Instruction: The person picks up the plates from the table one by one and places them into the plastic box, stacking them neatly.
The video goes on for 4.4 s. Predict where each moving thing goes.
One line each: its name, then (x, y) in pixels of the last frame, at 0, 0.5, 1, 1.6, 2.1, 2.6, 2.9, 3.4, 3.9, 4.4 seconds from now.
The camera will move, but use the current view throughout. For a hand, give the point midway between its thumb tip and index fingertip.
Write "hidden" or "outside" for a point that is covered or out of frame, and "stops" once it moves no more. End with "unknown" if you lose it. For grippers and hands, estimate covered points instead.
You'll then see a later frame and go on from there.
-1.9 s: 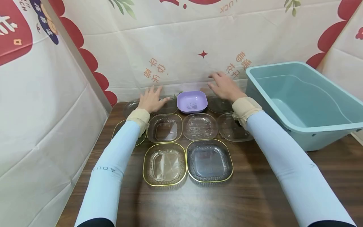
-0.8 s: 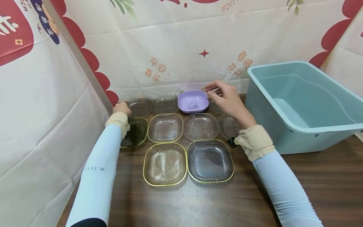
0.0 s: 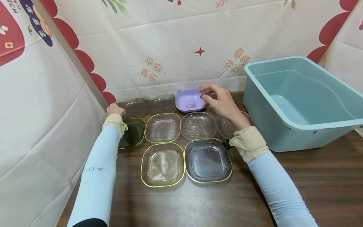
clear textured plastic plate: (134, 108) (132, 103) (141, 99) (159, 102) (171, 106) (186, 107) (192, 106) (199, 105) (204, 104) (210, 98)
left hand: (126, 112) (123, 107) (133, 105) (149, 105) (161, 108) (174, 110) (181, 109) (189, 109) (188, 104) (184, 105)
right hand: (207, 94) (210, 92) (211, 92) (211, 95) (210, 97) (211, 95) (213, 97) (217, 97) (222, 94) (228, 86)

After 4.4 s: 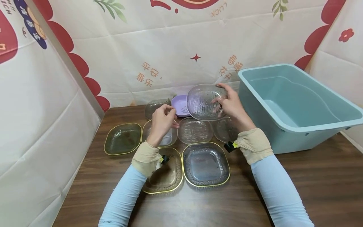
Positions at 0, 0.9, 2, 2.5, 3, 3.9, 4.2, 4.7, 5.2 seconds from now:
clear textured plastic plate: (207, 102) (217, 71) (290, 58) (281, 87) (282, 105) (284, 111) (284, 112) (280, 113) (277, 112)
left hand: (181, 109) (182, 110) (184, 111) (188, 112) stops
right hand: (223, 90) (235, 58) (302, 47) (297, 77) (286, 94) (281, 101) (281, 104) (279, 107) (284, 105)

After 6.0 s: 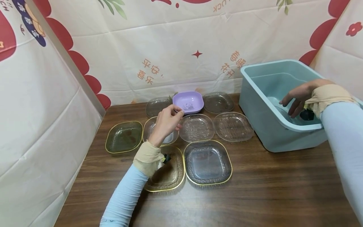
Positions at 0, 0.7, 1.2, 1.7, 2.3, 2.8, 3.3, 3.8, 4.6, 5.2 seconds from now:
left hand: (189, 111) (188, 111) (188, 110) (186, 109) (186, 109) (186, 109) (173, 107) (135, 109) (118, 134) (114, 134)

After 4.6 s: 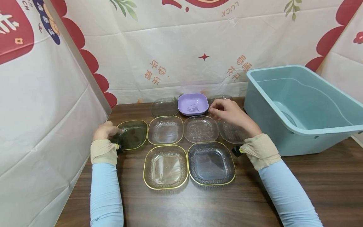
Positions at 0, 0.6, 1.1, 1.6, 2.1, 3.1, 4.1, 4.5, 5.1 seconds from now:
green gold-rimmed plate: (130, 135) (129, 135) (127, 133) (130, 124) (145, 114) (176, 115) (200, 122) (202, 122) (206, 121)
left hand: (124, 132) (121, 132) (117, 131) (120, 122) (134, 115) (166, 112) (188, 116) (189, 117) (192, 114)

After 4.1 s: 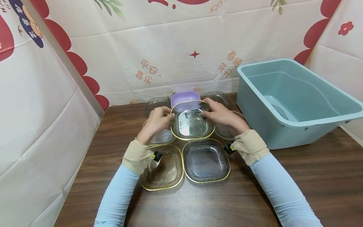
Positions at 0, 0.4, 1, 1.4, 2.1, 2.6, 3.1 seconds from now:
green gold-rimmed plate: (192, 120) (194, 120) (198, 119) (202, 115) (208, 105) (227, 83) (276, 40)
right hand: (207, 107) (209, 107) (211, 104) (216, 100) (225, 89) (249, 65) (296, 25)

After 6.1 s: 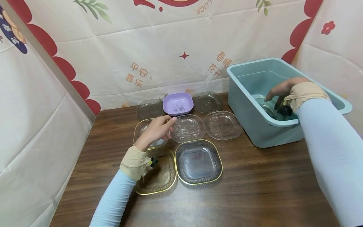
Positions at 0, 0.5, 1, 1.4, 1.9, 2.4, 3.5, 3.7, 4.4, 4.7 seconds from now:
left hand: (182, 122) (181, 122) (181, 121) (180, 121) (174, 117) (173, 115) (166, 112) (165, 112) (147, 106) (136, 107)
right hand: (277, 101) (276, 94) (273, 78) (260, 62) (222, 72) (206, 102) (207, 105) stops

